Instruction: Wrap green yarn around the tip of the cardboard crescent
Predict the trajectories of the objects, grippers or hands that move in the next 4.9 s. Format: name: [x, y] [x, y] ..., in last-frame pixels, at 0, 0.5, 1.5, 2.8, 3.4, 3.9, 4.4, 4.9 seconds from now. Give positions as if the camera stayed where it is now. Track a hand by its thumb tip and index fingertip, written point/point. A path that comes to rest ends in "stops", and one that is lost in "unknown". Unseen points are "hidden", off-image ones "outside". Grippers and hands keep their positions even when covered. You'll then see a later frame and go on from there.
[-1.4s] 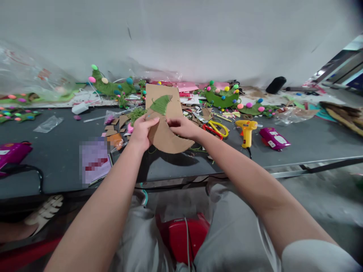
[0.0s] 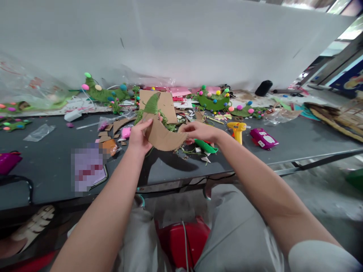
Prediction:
cardboard crescent with yarn-wrapped tip: [159, 134] [159, 132] [147, 126] [137, 124] [139, 125] [134, 122] [136, 122] [140, 122]
green yarn strand: [173, 126] [177, 122] [211, 119] hidden [172, 145] [166, 144] [197, 125] [186, 143]
green yarn bundle: [140, 116] [140, 117] hidden [139, 137] [140, 136] [141, 136] [141, 137] [144, 136]
left hand: [154, 120]/[156, 114] [151, 119]/[153, 112] [137, 116]/[139, 111] [126, 117]/[125, 113] [127, 117]/[128, 111] [123, 115]/[122, 110] [126, 115]/[126, 111] [127, 115]/[127, 110]
right hand: [182, 137]/[180, 136] [191, 120]/[186, 123] [239, 103]/[222, 104] [255, 89]/[243, 97] [152, 129]/[146, 126] [162, 140]/[163, 144] [216, 113]/[222, 121] [189, 139]/[200, 137]

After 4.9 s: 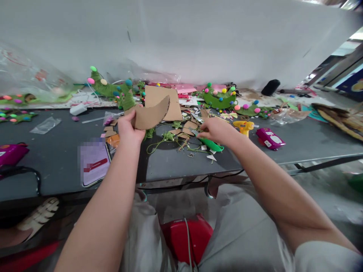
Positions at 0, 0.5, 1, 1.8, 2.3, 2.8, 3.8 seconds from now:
green yarn strand: [192, 141] [200, 121] [181, 140] [202, 153] [201, 149] [219, 139] [188, 142]
red-handled scissors: [211, 132] [211, 132] [211, 132] [211, 132] [211, 132] [211, 132] [202, 133]
yellow-handled scissors: [218, 128] [218, 128] [218, 128] [218, 128] [218, 128] [218, 128] [199, 118]
right hand: [195, 136]/[207, 135] [199, 99]/[201, 115] [180, 131]/[185, 138] [205, 158]/[218, 159] [204, 150]/[213, 157] [220, 133]/[219, 130] [195, 129]/[204, 122]

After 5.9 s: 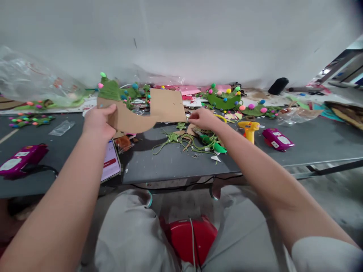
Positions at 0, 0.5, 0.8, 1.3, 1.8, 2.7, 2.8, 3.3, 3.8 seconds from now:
cardboard crescent with yarn-wrapped tip: [124, 118] [145, 146] [160, 156] [171, 182] [169, 187] [140, 147] [140, 121] [155, 120] [166, 124]
green yarn strand: [190, 132] [163, 125] [184, 117] [189, 154] [194, 163] [195, 157] [194, 150] [184, 155] [186, 158]
left hand: [123, 104]/[117, 103] [144, 130]/[144, 125] [162, 137]/[159, 131] [182, 155]/[179, 145] [184, 163]/[184, 152] [146, 125]/[163, 132] [162, 139]/[176, 138] [183, 153]/[182, 153] [188, 160]/[187, 157]
right hand: [189, 122]/[189, 122] [169, 122]/[170, 124] [192, 115]/[194, 117] [196, 154]/[194, 155] [202, 164]/[199, 168] [199, 149]/[204, 149] [202, 140]/[205, 142] [190, 154]/[194, 156] [191, 154]/[193, 155]

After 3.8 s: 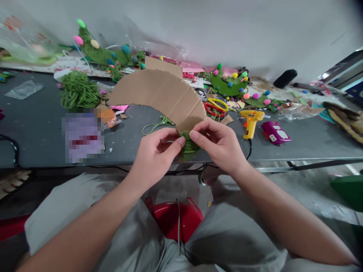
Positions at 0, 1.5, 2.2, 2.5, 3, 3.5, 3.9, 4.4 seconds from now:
cardboard crescent with yarn-wrapped tip: [163, 92] [166, 92] [170, 93] [145, 76] [130, 65] [116, 54] [164, 80] [215, 151]
green yarn strand: [188, 137] [189, 135] [194, 146] [192, 134] [165, 102] [180, 125] [183, 139] [187, 161]
left hand: [187, 142]/[185, 139] [182, 135]/[179, 139] [175, 133]/[173, 140] [156, 122]/[155, 128] unknown
right hand: [192, 135]/[194, 137] [191, 136]/[200, 139] [198, 146]/[201, 147] [205, 147]/[206, 146] [231, 120]/[222, 115] [198, 129]/[193, 124] [184, 143]/[186, 147] [200, 169]/[192, 161]

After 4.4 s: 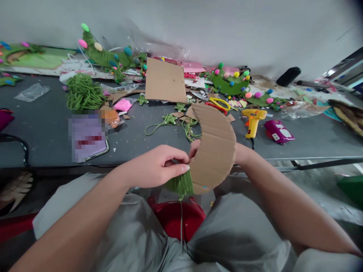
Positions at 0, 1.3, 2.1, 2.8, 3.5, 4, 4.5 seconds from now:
cardboard crescent with yarn-wrapped tip: [217, 150] [190, 136] [180, 92] [220, 171] [198, 165] [183, 109] [219, 141]
green yarn strand: [189, 160] [185, 153] [191, 151] [190, 157] [192, 152] [185, 157] [189, 159]
left hand: [190, 168]/[183, 175] [175, 152]/[170, 160] [169, 130]/[169, 131] [187, 178]/[182, 186] [180, 166]/[175, 175] [166, 130]/[168, 134] [187, 154]/[186, 159]
right hand: [202, 168]/[194, 160] [194, 161]/[202, 167] [200, 166]/[207, 171] [194, 151]/[193, 151] [204, 136]/[206, 140] [200, 174]/[198, 179] [202, 167]/[196, 161]

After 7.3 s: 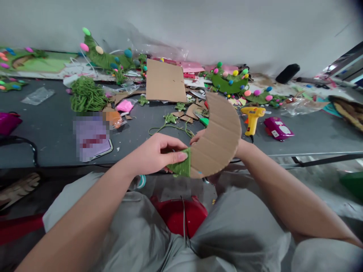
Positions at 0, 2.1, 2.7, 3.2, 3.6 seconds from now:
cardboard crescent with yarn-wrapped tip: [220, 140] [219, 146] [203, 167] [184, 114] [180, 95]
green yarn strand: [190, 150] [192, 150] [200, 143] [191, 147] [183, 148]
left hand: [189, 155]/[190, 156] [190, 160]/[190, 161] [178, 170]/[181, 173] [171, 134]/[171, 137] [166, 123]/[169, 122]
right hand: [200, 151]/[191, 145] [200, 149]/[198, 148] [210, 128]/[211, 132] [206, 164]/[209, 173] [195, 166]/[206, 175]

